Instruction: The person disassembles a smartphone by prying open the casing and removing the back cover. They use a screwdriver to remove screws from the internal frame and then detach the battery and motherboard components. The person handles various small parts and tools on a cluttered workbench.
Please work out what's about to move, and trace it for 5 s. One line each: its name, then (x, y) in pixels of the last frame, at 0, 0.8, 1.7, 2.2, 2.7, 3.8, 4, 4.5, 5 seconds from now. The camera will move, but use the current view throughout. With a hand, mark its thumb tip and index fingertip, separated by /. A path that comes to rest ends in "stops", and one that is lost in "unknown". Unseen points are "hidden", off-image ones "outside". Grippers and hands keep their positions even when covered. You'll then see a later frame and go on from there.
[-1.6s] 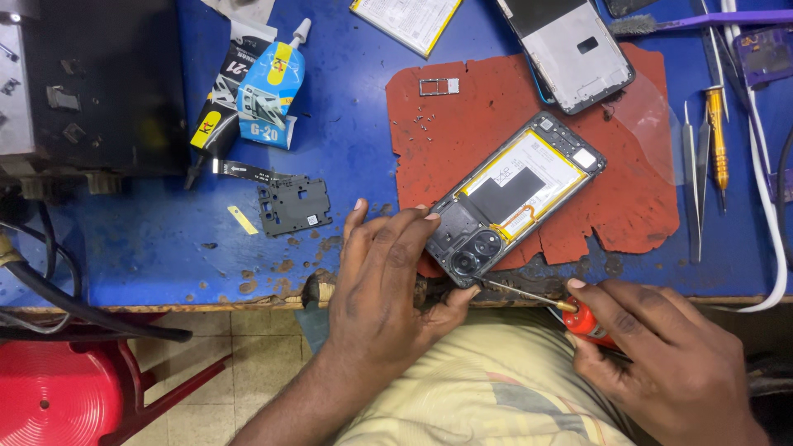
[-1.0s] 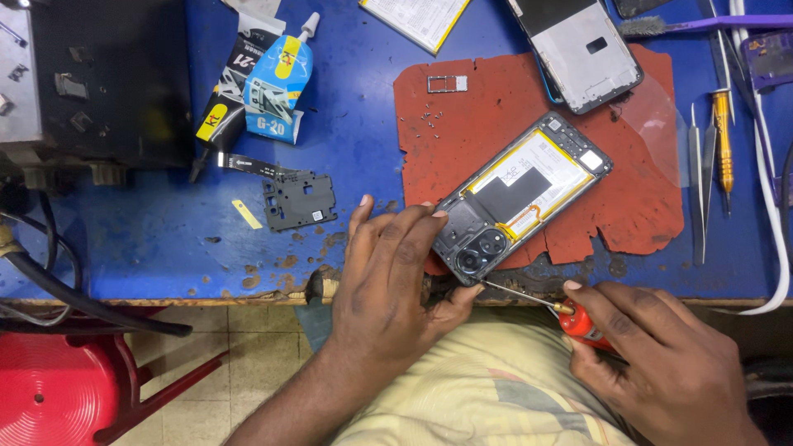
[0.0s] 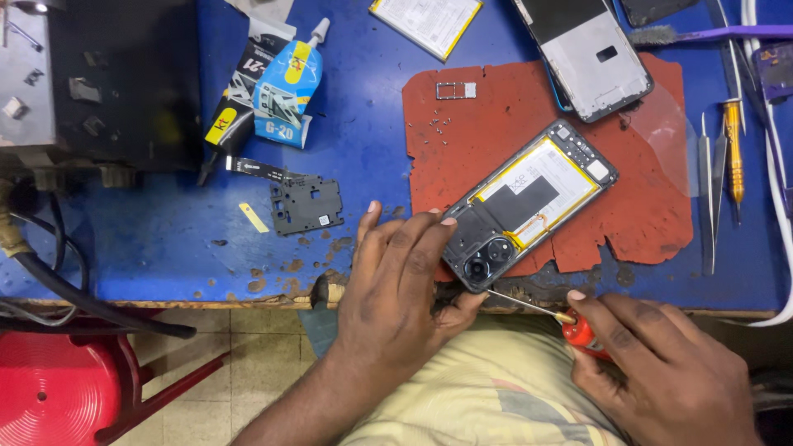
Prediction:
opened smartphone with yellow-edged battery: (529, 206) (527, 203) (526, 208) (523, 211) (515, 226) (503, 224) stops
red cordless soldering iron: (584, 334) (580, 333) (598, 327) (632, 313) (726, 289) (703, 260) (703, 261) (705, 265) (703, 271)
left hand: (479, 295)/(444, 220) (479, 293)/(445, 220) (474, 297)/(451, 220) (479, 297)/(450, 218) (447, 286)/(444, 206) (484, 271)/(490, 171) stops
right hand: (581, 354)/(582, 293) (575, 361)/(578, 296) (589, 352)/(595, 289) (610, 332)/(635, 274) (700, 304)/(729, 248) (689, 280)/(693, 215) (693, 278)/(692, 216) (690, 279)/(692, 220) (694, 285)/(690, 227)

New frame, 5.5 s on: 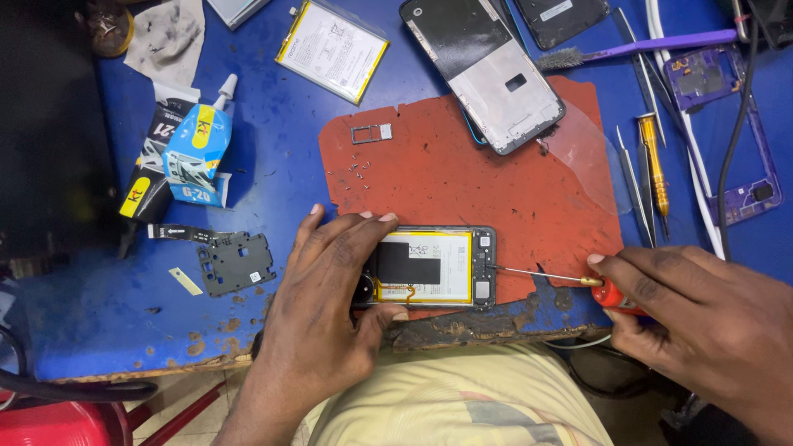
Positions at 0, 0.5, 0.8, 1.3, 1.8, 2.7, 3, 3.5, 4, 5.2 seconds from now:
red cordless soldering iron: (613, 295) (611, 292) (611, 296) (609, 311) (608, 329) (604, 342) (597, 343) (589, 349) (587, 353) (584, 296)
left hand: (403, 311)/(389, 218) (401, 312)/(388, 216) (402, 314)/(388, 218) (399, 313)/(388, 217) (402, 312)/(388, 215) (421, 316)/(393, 231) (421, 316)/(392, 228) (425, 315)/(389, 226) (423, 319)/(391, 234) (394, 327)/(373, 254)
right hand: (611, 311)/(600, 255) (607, 311)/(600, 252) (607, 314)/(596, 259) (613, 322)/(595, 274) (615, 339)/(598, 290) (613, 359)/(600, 304) (599, 368)/(596, 308) (588, 368)/(587, 309) (590, 364)/(588, 306) (574, 325)/(587, 258)

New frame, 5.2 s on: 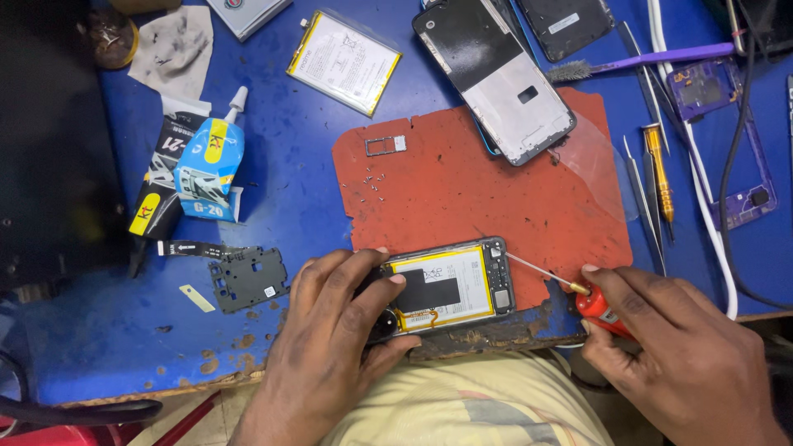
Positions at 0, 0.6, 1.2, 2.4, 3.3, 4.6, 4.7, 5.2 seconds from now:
opened smartphone with yellow-edged battery: (430, 289) (431, 291) (418, 296) (429, 272) (441, 278) (436, 278) (435, 281) (428, 287)
red cordless soldering iron: (600, 310) (586, 305) (535, 310) (785, 164) outside stops
gold precision screwdriver: (660, 177) (660, 177) (660, 177) (660, 177) (693, 167) (594, 331) (584, 314) (570, 307)
left hand: (413, 346)/(393, 275) (415, 347)/(391, 308) (415, 342)/(404, 304) (415, 321)/(392, 236) (406, 325)/(377, 240) (399, 326)/(367, 243) (401, 327)/(368, 244) (415, 305)/(413, 252)
right hand: (587, 337)/(599, 271) (582, 326)/(588, 265) (544, 328)/(551, 267) (739, 159)/outside (693, 192)/(723, 130) (549, 322)/(567, 325) (557, 321)/(569, 316) (566, 306)/(561, 298)

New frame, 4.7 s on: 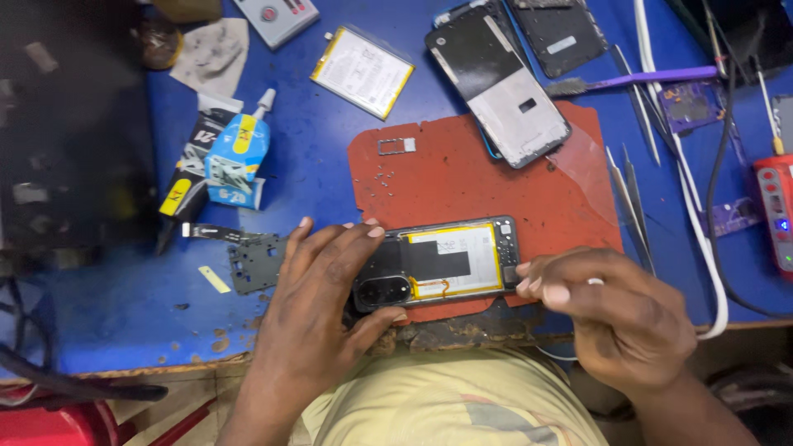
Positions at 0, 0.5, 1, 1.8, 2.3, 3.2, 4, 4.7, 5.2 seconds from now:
opened smartphone with yellow-edged battery: (435, 264) (429, 262) (445, 255) (441, 253) (449, 256) (449, 256) (449, 256) (452, 255) (458, 254)
gold precision screwdriver: (570, 287) (557, 282) (581, 280) (576, 276) (637, 269) (635, 261) (578, 264) (574, 250) (578, 247)
left hand: (401, 315)/(374, 230) (416, 287)/(416, 233) (484, 288)/(498, 250) (489, 286)/(494, 264) (527, 288)/(525, 271) (473, 203)/(479, 178) (466, 197)/(486, 178) (480, 246)/(493, 232) (432, 169)/(463, 135)
right hand: (547, 303)/(558, 294) (555, 290)/(550, 276) (559, 284)/(564, 274) (567, 281)/(583, 260) (629, 278)/(669, 253) (628, 264)/(680, 244) (554, 266)/(547, 269) (570, 246)/(564, 231) (570, 260)/(571, 246)

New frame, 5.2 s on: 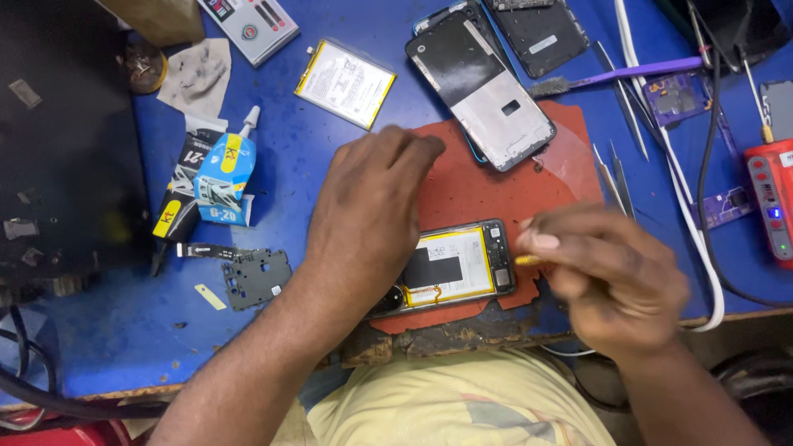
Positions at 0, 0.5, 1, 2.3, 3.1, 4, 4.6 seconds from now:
gold precision screwdriver: (551, 258) (558, 261) (563, 259) (599, 238) (556, 253) (546, 238) (544, 239)
left hand: (411, 184)/(438, 149) (467, 231)/(478, 220) (482, 250)/(488, 234) (453, 225)/(459, 192) (425, 204)/(443, 185) (471, 256)/(481, 241) (469, 256)/(476, 243)
right hand: (550, 268)/(549, 255) (537, 260)/(546, 238) (555, 257)/(566, 235) (592, 239)/(631, 213) (537, 257)/(541, 252) (543, 238)/(529, 218) (534, 237)/(530, 225)

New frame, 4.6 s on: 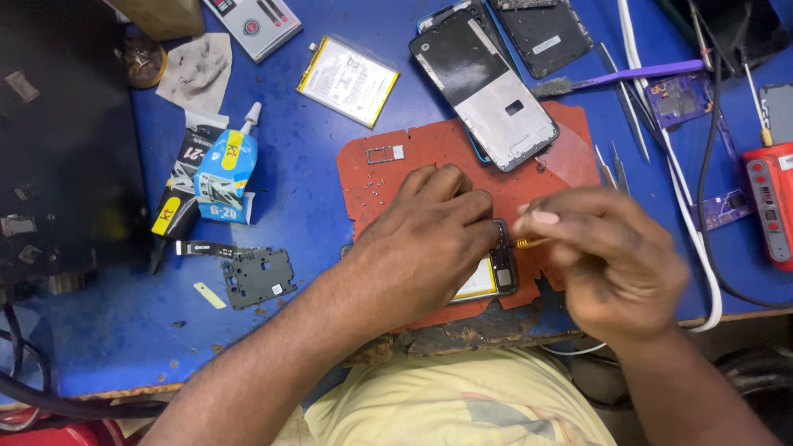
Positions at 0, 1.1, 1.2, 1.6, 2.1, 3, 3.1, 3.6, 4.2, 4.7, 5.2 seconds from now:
gold precision screwdriver: (554, 240) (609, 237) (610, 238) (600, 237) (566, 235) (550, 234) (552, 236) (549, 232) (557, 240) (562, 219) (554, 220)
left hand: (475, 257)/(482, 244) (518, 246)/(509, 232) (520, 243)/(508, 228) (490, 230)/(492, 205) (431, 193)/(432, 176) (456, 207)/(454, 193) (467, 221)/(464, 204) (476, 241)/(478, 223) (479, 241)/(478, 228) (456, 207)/(457, 195) (449, 199)/(445, 186)
right hand: (543, 238)/(540, 226) (595, 233)/(633, 205) (601, 236)/(640, 206) (594, 234)/(634, 203) (551, 233)/(576, 203) (539, 230)/(535, 218) (528, 234)/(534, 215) (537, 232)/(536, 205) (572, 238)/(559, 202) (561, 209)/(571, 180) (546, 217)/(553, 189)

